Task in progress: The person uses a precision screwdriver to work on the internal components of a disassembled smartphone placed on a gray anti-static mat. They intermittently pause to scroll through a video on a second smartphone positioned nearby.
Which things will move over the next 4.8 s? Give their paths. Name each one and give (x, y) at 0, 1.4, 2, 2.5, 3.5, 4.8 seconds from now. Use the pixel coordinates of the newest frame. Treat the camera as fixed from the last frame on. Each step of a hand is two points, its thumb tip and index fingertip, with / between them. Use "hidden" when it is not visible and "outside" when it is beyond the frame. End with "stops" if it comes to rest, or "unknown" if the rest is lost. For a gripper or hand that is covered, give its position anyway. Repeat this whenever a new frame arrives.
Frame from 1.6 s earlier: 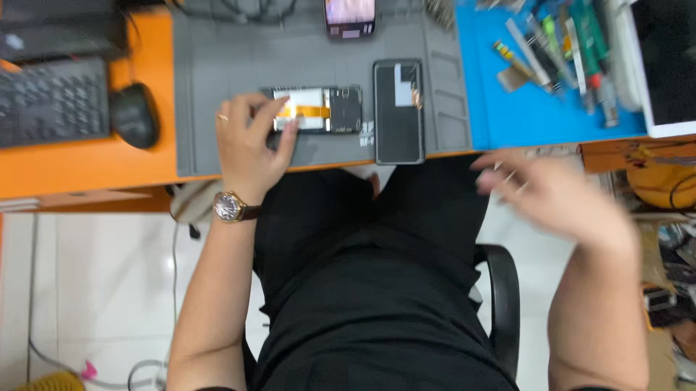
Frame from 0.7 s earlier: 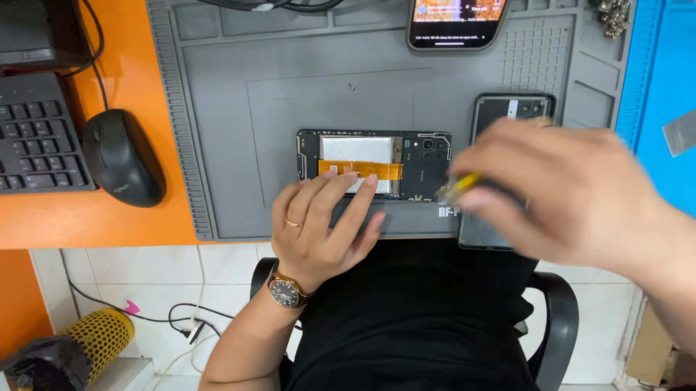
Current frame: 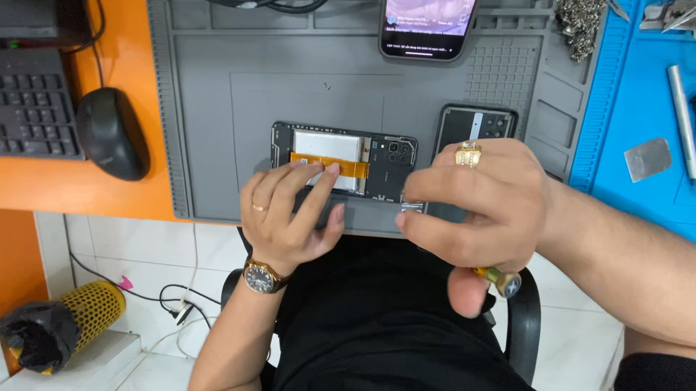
yellow precision screwdriver: (489, 274) (434, 149) (436, 169) (433, 168) (398, 200) hidden
disassembled smartphone with exposed battery: (344, 161) (338, 162) (335, 161) (334, 159) (336, 158) (331, 172)
left hand: (339, 204)/(335, 168) (341, 202)/(347, 178) (350, 210)/(355, 192) (348, 213)/(356, 189) (352, 208)/(355, 180) (347, 215)/(347, 191)
right hand: (468, 314)/(407, 226) (405, 159)/(386, 143) (396, 176)/(404, 161) (402, 173)/(408, 168) (373, 209)/(370, 188) (406, 185)/(390, 211)

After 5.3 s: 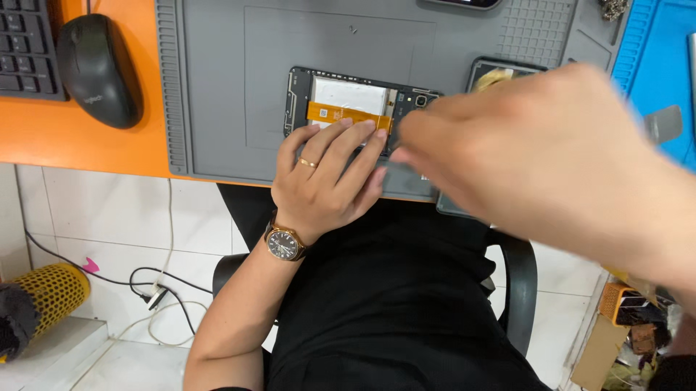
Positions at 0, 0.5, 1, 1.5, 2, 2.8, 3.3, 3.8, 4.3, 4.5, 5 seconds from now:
yellow precision screwdriver: hidden (533, 55) (494, 119) (517, 96) (513, 100) (504, 107) (495, 120) (459, 163) (471, 127) (463, 139) (462, 137)
disassembled smartphone with exposed battery: (363, 113) (369, 107) (369, 106) (368, 107) (351, 106) stops
left hand: (379, 166)/(382, 134) (414, 202)/(429, 144) (423, 194)/(426, 135) (419, 186)/(406, 125) (418, 187)/(417, 124) (412, 173)/(420, 124) (413, 169)/(410, 121) stops
right hand: (409, 145)/(470, 156) (486, 47)/(492, 48) (446, 129)/(456, 110) (478, 91)/(477, 99) (474, 96)/(474, 102) (462, 105)/(468, 105) (459, 127)/(464, 117) (422, 166)/(443, 149) (433, 137)/(434, 119) (429, 150)/(471, 152) (429, 139)/(475, 145)

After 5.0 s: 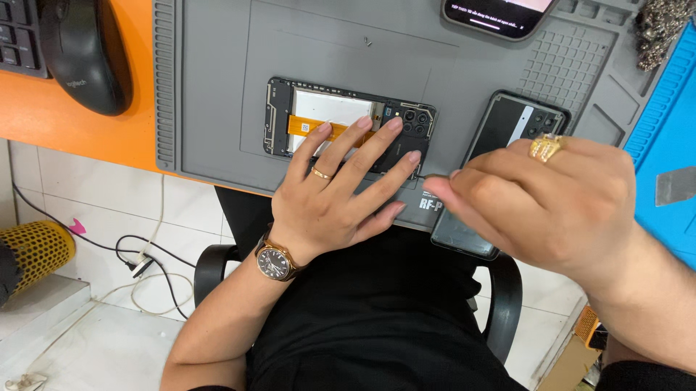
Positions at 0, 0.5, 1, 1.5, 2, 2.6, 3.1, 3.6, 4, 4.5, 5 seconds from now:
yellow precision screwdriver: (462, 182) (465, 186) (458, 184) (458, 179) (464, 178) (458, 179) (452, 186) (444, 189) (448, 186) stops
right hand: (427, 179)/(475, 193) (436, 185)/(461, 184) (429, 169)/(496, 203) (424, 166)/(491, 198) (438, 176)/(477, 171) (431, 173)/(468, 172) (425, 170)/(491, 211) (415, 174)/(472, 216) (421, 179)/(483, 211) (430, 163)/(495, 209) (422, 166)/(489, 208)

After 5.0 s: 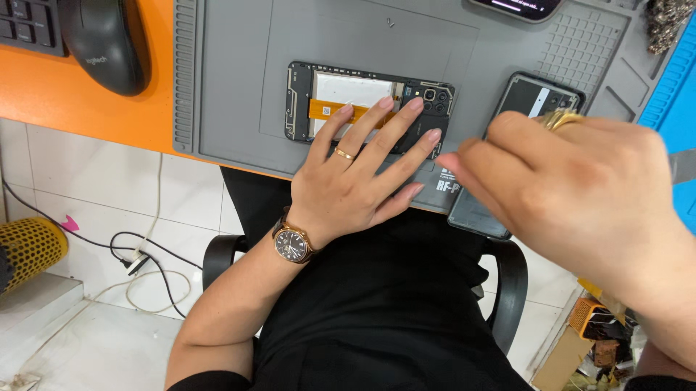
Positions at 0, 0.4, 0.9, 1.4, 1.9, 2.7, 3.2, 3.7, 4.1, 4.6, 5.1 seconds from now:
yellow precision screwdriver: (476, 160) (474, 158) (479, 153) (477, 156) (475, 159) (473, 160) (535, 118) (526, 112) (514, 119) (523, 115) (520, 117)
left hand: (423, 181)/(438, 129) (422, 179)/(438, 131) (421, 178)/(436, 132) (420, 179)/(437, 133) (422, 179)/(438, 133) (422, 179)/(438, 132) (424, 181)/(439, 131) (393, 182)/(394, 140) (362, 165)/(372, 129) stops
right hand: (447, 145)/(515, 184) (442, 149)/(507, 190) (444, 138)/(513, 172) (528, 170)/(500, 199) (444, 165)/(524, 193) (445, 160)/(520, 199) (497, 143)/(498, 112) (478, 105)/(486, 94) (477, 117)/(473, 108) (491, 111)/(481, 102) (489, 112)/(476, 105)

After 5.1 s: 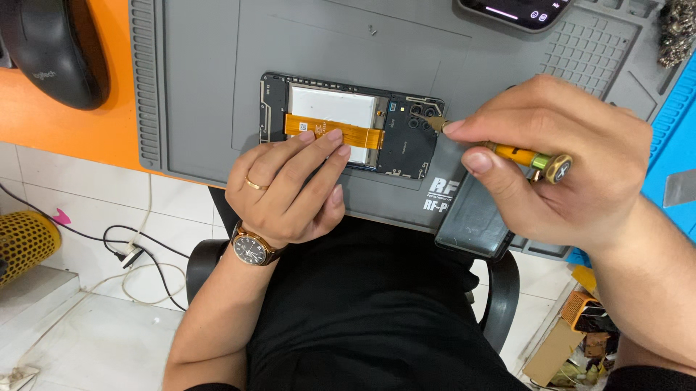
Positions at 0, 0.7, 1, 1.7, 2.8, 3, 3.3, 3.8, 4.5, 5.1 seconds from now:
yellow precision screwdriver: (502, 149) (497, 162) (496, 161) (494, 163) (676, 79) (650, 78) (640, 64) (619, 72) (619, 70) (545, 118)
right hand: (469, 143)/(456, 132) (459, 152)/(453, 148) (458, 151)/(454, 149) (458, 154)/(456, 150) (646, 76)/(659, 70) (634, 74)/(651, 81) (620, 59)/(659, 95) (607, 68)/(641, 99) (599, 66)/(654, 100) (552, 101)/(577, 123)

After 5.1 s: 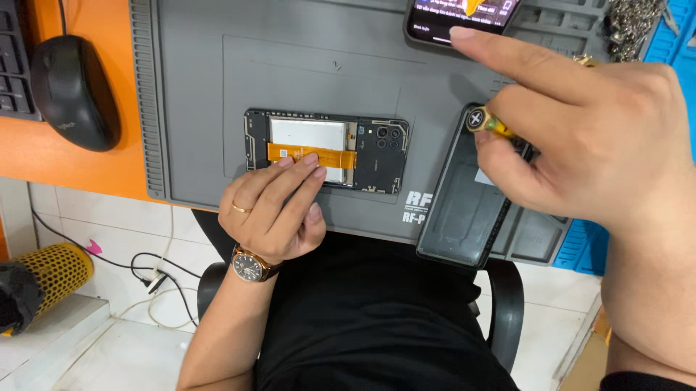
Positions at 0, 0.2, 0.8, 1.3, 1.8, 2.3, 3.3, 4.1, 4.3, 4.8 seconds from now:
yellow precision screwdriver: (497, 128) (493, 148) (474, 200) (454, 186) (445, 166) (438, 170) stops
right hand: (501, 112)/(526, 130) (481, 114)/(493, 123) (438, 193)/(428, 141) (419, 195)/(439, 163) (423, 159)/(442, 147) (413, 173)/(433, 148) (416, 170)/(430, 147) stops

